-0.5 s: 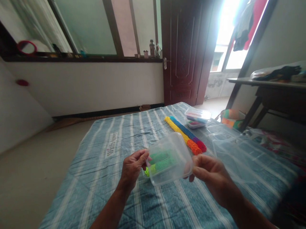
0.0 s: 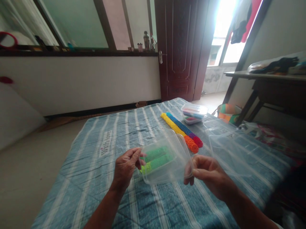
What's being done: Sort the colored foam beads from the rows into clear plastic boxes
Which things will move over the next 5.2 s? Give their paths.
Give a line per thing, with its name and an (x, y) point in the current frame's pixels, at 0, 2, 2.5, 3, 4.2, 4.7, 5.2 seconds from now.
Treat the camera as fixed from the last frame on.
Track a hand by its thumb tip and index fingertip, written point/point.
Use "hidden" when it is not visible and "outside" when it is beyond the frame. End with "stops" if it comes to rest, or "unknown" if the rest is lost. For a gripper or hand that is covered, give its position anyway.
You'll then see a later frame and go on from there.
clear plastic lid: (166, 158) (154, 155) (154, 155) (154, 155) (157, 156) (168, 141) (176, 128)
clear box of green beads: (157, 160) (157, 160) (156, 159) (155, 158) (159, 159) (169, 143) (178, 130)
right hand: (191, 172)/(194, 177) (277, 171)/(280, 169) (267, 168)/(271, 168) (262, 156)/(267, 163) (176, 157)/(180, 159) (196, 147)/(198, 150) (228, 123)/(230, 126)

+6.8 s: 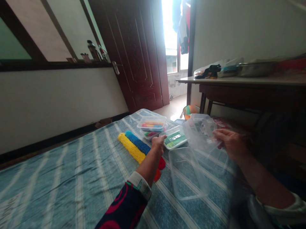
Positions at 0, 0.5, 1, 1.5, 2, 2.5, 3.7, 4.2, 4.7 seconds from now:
open clear plastic box: (180, 142) (155, 160) (95, 222) (95, 220) (95, 223) (101, 219) (100, 221) stops
left hand: (164, 131)/(164, 133) (132, 162)/(135, 162) (58, 227)/(59, 218) (56, 223)/(58, 214) (65, 209)/(68, 206) (71, 207)/(71, 203) (74, 208)/(72, 204) stops

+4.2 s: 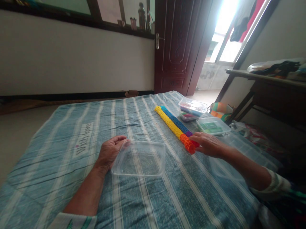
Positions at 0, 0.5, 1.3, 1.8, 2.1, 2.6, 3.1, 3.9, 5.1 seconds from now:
open clear plastic box: (139, 159) (139, 160) (139, 159) (140, 158) (140, 159) (141, 165) (141, 162) (149, 163) (151, 162)
bunch of orange foam beads: (191, 149) (191, 149) (191, 149) (191, 149) (192, 151) (134, 171) (125, 171) (133, 173) (134, 177)
right hand: (196, 148)/(189, 144) (192, 149)/(182, 140) (193, 149)/(188, 148) (193, 148)/(190, 149) (196, 148)/(196, 153) (140, 164)/(139, 169) (131, 166)/(121, 174) (137, 168)/(132, 170) (168, 146)/(161, 143)

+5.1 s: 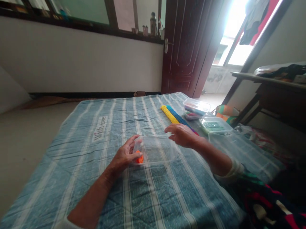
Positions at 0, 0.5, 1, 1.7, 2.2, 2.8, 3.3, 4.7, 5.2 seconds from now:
bunch of orange foam beads: hidden (190, 139) (190, 140) (165, 152) (141, 162) (141, 160) (141, 159) (153, 157) (153, 157)
left hand: (144, 152)/(139, 136) (143, 150)/(139, 136) (145, 150)/(140, 136) (144, 154)/(141, 137) (145, 155)/(142, 137) (146, 160)/(142, 136) (148, 159)/(143, 138) (147, 158)/(147, 153) (159, 167)/(159, 169)
right hand: (170, 138)/(164, 135) (193, 139)/(189, 138) (193, 140)/(190, 140) (168, 152)/(169, 152) (148, 156)/(145, 159) (142, 161)/(136, 150) (143, 161)/(136, 154) (190, 136)/(188, 137) (191, 137)/(190, 140)

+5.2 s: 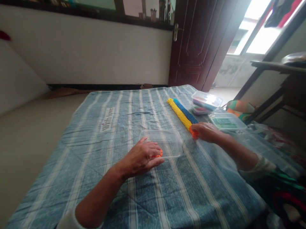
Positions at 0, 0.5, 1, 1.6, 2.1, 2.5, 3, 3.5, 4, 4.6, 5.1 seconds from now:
bunch of orange foam beads: (194, 134) (166, 150) (155, 153) (152, 153) (154, 153) (154, 153) (154, 153) (154, 153) (154, 153) hidden hidden
bunch of orange foam beads: hidden (193, 131) (193, 131) (193, 131) (193, 131) (193, 131) (193, 129) (193, 129) (192, 127) (157, 153) (155, 153)
left hand: (163, 161)/(163, 162) (162, 166)/(157, 162) (155, 161)/(157, 151) (153, 162)/(157, 148) (151, 155)/(157, 150) (152, 156)/(154, 156) (152, 156)/(155, 154) (153, 156)/(155, 155) (153, 157)/(155, 156) (153, 158)/(156, 155) (154, 157)/(157, 149)
right hand: (197, 133)/(196, 135) (168, 149)/(169, 150) (159, 153)/(153, 152) (157, 152)/(150, 146) (153, 153)/(147, 146) (188, 127)/(182, 123) (196, 130)/(193, 129) (196, 130)/(192, 128) (191, 129)/(191, 128) (162, 150)/(159, 153) (161, 151)/(156, 152)

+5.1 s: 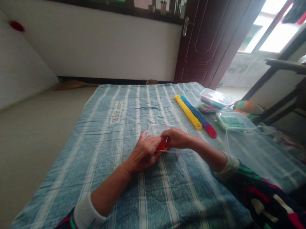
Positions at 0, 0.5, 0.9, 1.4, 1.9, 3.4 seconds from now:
bunch of yellow foam beads: (198, 126) (198, 126) (198, 126) (198, 124) (197, 124) (168, 146)
right hand: (168, 144)/(163, 145) (165, 144)/(159, 138) (201, 121)/(194, 117) (199, 126)/(194, 122) (200, 124)/(195, 123) (172, 144)/(164, 143)

